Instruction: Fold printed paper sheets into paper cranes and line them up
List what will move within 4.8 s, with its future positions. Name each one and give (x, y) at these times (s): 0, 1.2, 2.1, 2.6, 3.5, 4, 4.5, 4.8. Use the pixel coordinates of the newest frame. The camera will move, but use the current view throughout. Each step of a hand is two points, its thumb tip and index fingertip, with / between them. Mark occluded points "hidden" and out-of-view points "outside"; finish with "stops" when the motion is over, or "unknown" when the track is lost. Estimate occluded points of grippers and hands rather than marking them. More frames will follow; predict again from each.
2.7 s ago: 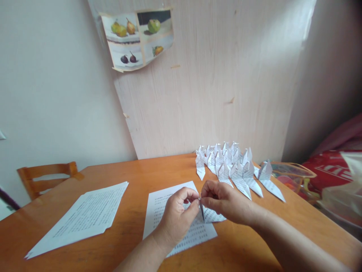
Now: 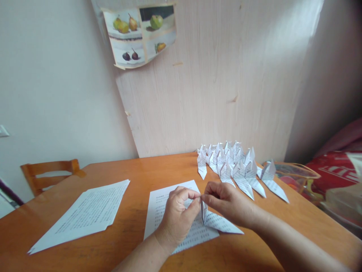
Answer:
printed paper crane: (208, 215) (209, 215) (211, 218) (203, 219) (202, 226) (203, 230) stops
left hand: (199, 199)/(201, 202) (198, 201)/(203, 197) (200, 201)/(200, 197) (198, 196)/(198, 196) (207, 201)/(208, 208) (207, 206)/(209, 213) stops
right hand: (204, 198)/(210, 204) (213, 189)/(217, 196) (208, 199)/(209, 200) (205, 202)/(206, 204) (205, 195)/(208, 202) (206, 198)/(213, 209) (207, 200)/(214, 210) (207, 200)/(216, 210)

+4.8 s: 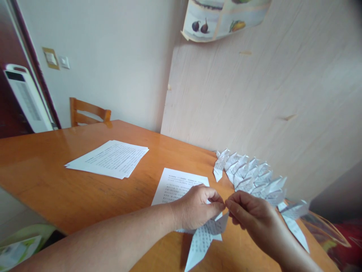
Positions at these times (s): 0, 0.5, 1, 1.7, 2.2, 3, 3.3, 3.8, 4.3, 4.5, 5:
left hand: (227, 206)/(224, 214) (223, 204)/(221, 205) (223, 205)/(218, 202) (222, 206)/(219, 203) (222, 208)/(220, 204) (219, 205)/(219, 201) (219, 203)/(220, 200) (218, 202)/(220, 200) (218, 201)/(220, 199) (218, 200)/(220, 199) (219, 201)/(217, 196)
right hand: (227, 202)/(230, 215) (234, 193)/(232, 205) (230, 196)/(231, 212) (224, 205)/(229, 211) (223, 205)/(225, 208) (225, 206)/(223, 202) (223, 204)/(221, 200) (224, 205)/(220, 197) (223, 204)/(220, 197) (223, 204)/(219, 197) (222, 202)/(221, 201)

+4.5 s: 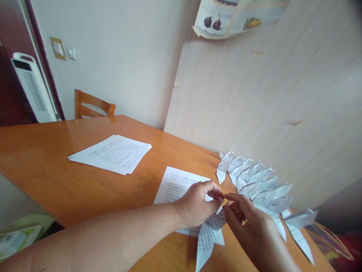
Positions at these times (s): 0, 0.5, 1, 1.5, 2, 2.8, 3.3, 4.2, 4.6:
printed paper crane: (213, 225) (213, 225) (216, 224) (219, 227) (214, 224) (210, 226) (209, 232) (208, 240) (208, 234)
left hand: (222, 203)/(225, 202) (224, 204)/(222, 199) (226, 208)/(224, 204) (228, 213)/(226, 210) (227, 207)/(225, 207) (232, 211)/(228, 213) (230, 219)/(228, 220) (232, 233)/(229, 232) (231, 229)/(229, 227)
right hand: (228, 208)/(224, 200) (227, 205)/(225, 204) (228, 204)/(226, 204) (230, 205)/(228, 208) (241, 197)/(235, 204) (235, 204)/(234, 213) (234, 210)/(239, 223) (235, 227)/(245, 236) (238, 213)/(244, 225)

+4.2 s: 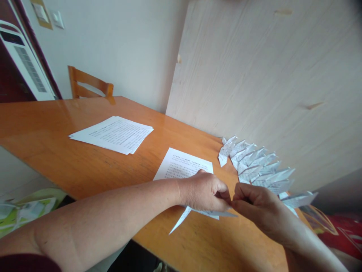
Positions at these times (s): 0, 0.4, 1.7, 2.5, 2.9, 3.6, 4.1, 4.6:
printed paper crane: (207, 213) (208, 209) (222, 195) (223, 198) (224, 198) (222, 196) stops
left hand: (230, 208)/(228, 208) (230, 205)/(228, 203) (220, 177)/(221, 177) (218, 179)/(217, 180) (216, 177)/(217, 180) (215, 176)/(220, 176) (217, 176)/(220, 177) (219, 176)/(218, 179)
right hand: (233, 203)/(243, 211) (238, 191)/(243, 202) (222, 182)/(224, 191) (225, 181)/(219, 189) (227, 179)/(220, 188) (227, 177)/(221, 187) (228, 178)/(225, 190) (225, 181)/(222, 190)

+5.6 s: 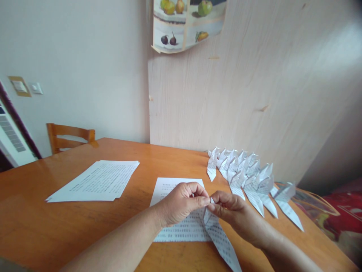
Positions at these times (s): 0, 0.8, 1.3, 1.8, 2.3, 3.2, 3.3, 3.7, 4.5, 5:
printed paper crane: (212, 220) (212, 219) (212, 218) (209, 214) (209, 212) (210, 215) stops
left hand: (212, 201)/(210, 206) (206, 202)/(207, 200) (205, 199)/(206, 199) (212, 202)/(205, 205) (209, 203)/(204, 206) (209, 204)/(206, 207) stops
right hand: (210, 206)/(210, 213) (211, 204)/(212, 211) (211, 203)/(211, 210) (209, 198)/(209, 202) (211, 196)/(210, 199) (215, 197)/(212, 196) (215, 197)/(211, 195) (217, 197)/(211, 194) (217, 199)/(211, 197) (216, 200)/(210, 197)

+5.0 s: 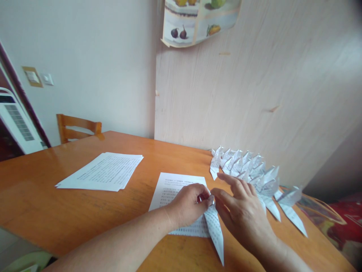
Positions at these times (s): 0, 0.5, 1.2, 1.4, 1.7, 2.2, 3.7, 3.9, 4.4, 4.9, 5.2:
printed paper crane: (212, 214) (212, 215) (213, 211) (212, 210) (213, 208) (214, 199) (225, 181) (226, 181) stops
left hand: (212, 201)/(210, 204) (210, 202)/(209, 204) (209, 203)/(207, 204) (207, 206)/(206, 205) (207, 206)/(206, 206) (210, 196)/(210, 195) (222, 177)/(221, 175) (221, 177)/(222, 175) (222, 178)/(223, 175) (224, 178)/(223, 174) (220, 173)/(219, 170)
right hand: (219, 198)/(213, 194) (217, 200)/(209, 195) (243, 187)/(238, 180) (255, 181)/(252, 174) (291, 173)/(289, 166) (310, 173)/(310, 165) (308, 173)/(305, 165) (307, 173)/(304, 165) (304, 173)/(302, 165) (304, 173)/(301, 165) (298, 173)/(296, 166)

